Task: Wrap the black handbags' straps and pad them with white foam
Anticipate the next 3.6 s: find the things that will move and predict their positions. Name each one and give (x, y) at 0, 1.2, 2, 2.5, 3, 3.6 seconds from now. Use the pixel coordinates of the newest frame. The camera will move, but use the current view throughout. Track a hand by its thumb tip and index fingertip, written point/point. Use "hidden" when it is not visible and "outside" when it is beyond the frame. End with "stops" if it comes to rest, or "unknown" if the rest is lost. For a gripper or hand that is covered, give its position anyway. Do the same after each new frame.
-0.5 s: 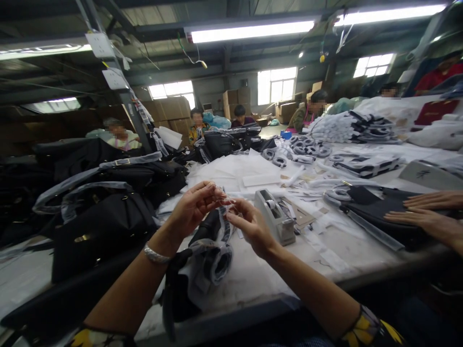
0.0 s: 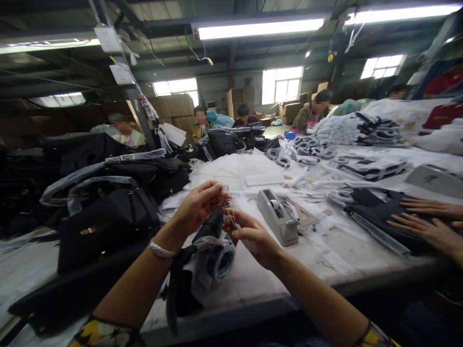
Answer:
black handbag with coiled wrapped strap: (200, 267) (188, 274) (193, 271) (193, 272) (185, 285) (185, 285)
hang tag with string: (231, 218) (208, 244) (207, 236) (199, 249) (197, 234) (189, 238)
left hand: (221, 186)/(221, 190) (203, 229)/(209, 224) (203, 232)/(199, 213) (165, 236)/(169, 218) (183, 234)/(184, 215) (187, 249)/(194, 219)
right hand: (236, 235)/(223, 213) (196, 262)/(190, 239) (203, 258)/(195, 241) (210, 262)/(200, 261) (198, 230)/(195, 233) (187, 250)/(174, 224)

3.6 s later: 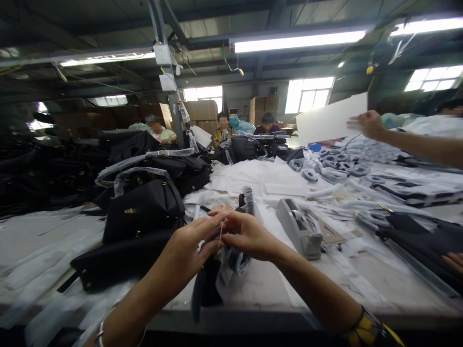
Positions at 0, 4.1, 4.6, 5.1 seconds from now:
black handbag with gold studs: (122, 257) (122, 257) (122, 257) (140, 252)

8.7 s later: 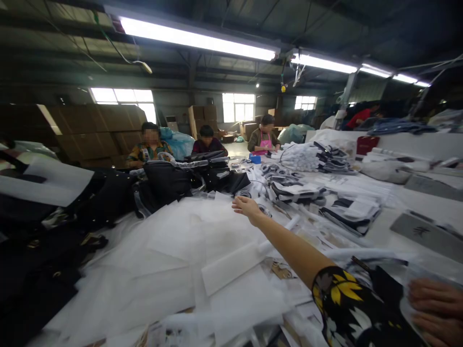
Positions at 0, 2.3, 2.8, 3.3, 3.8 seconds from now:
black handbag with open flap: hidden (229, 137) (87, 164) hidden hidden
right hand: (234, 198)/(234, 199) (269, 224)/(268, 220) (221, 241)/(216, 215) unknown

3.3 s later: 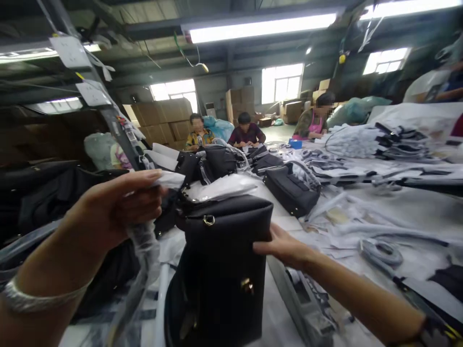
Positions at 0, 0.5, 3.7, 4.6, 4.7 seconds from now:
black handbag with open flap: (221, 270) outside outside outside outside
left hand: (158, 180)/(149, 194) outside/(237, 339) outside outside outside
right hand: (256, 249)/(239, 218) outside outside outside outside

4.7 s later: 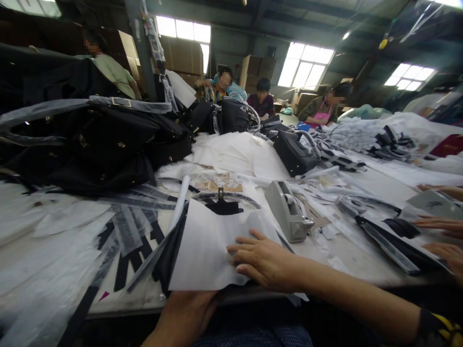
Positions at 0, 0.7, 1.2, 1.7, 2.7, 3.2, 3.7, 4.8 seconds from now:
thin white foam sheet: (221, 247) (219, 252) (225, 244) (224, 246) (223, 246) (224, 248) (220, 237) (224, 241)
left hand: (216, 293)/(224, 276) (215, 294)/(223, 274) (223, 265)/(229, 240) (217, 265)/(225, 244) (218, 266)/(226, 246) (212, 272)/(221, 240) (203, 239)/(207, 229) (215, 222)/(221, 224)
right hand: (239, 269)/(231, 267) (227, 266)/(213, 247) (230, 265)/(221, 242) (234, 260)/(225, 250) (235, 263)/(227, 256) (237, 262)/(225, 238) (238, 239)/(233, 226) (239, 223)/(233, 221)

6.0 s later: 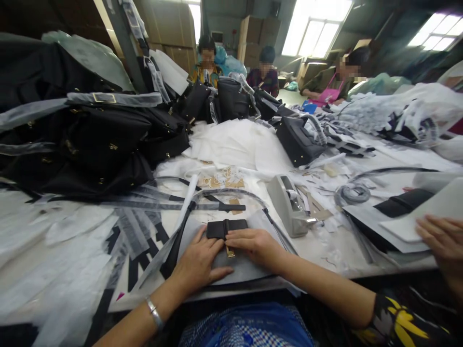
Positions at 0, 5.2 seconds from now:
black handbag with open flap: (226, 246) (234, 232)
right hand: (236, 245)/(224, 244) (288, 150)/(272, 135)

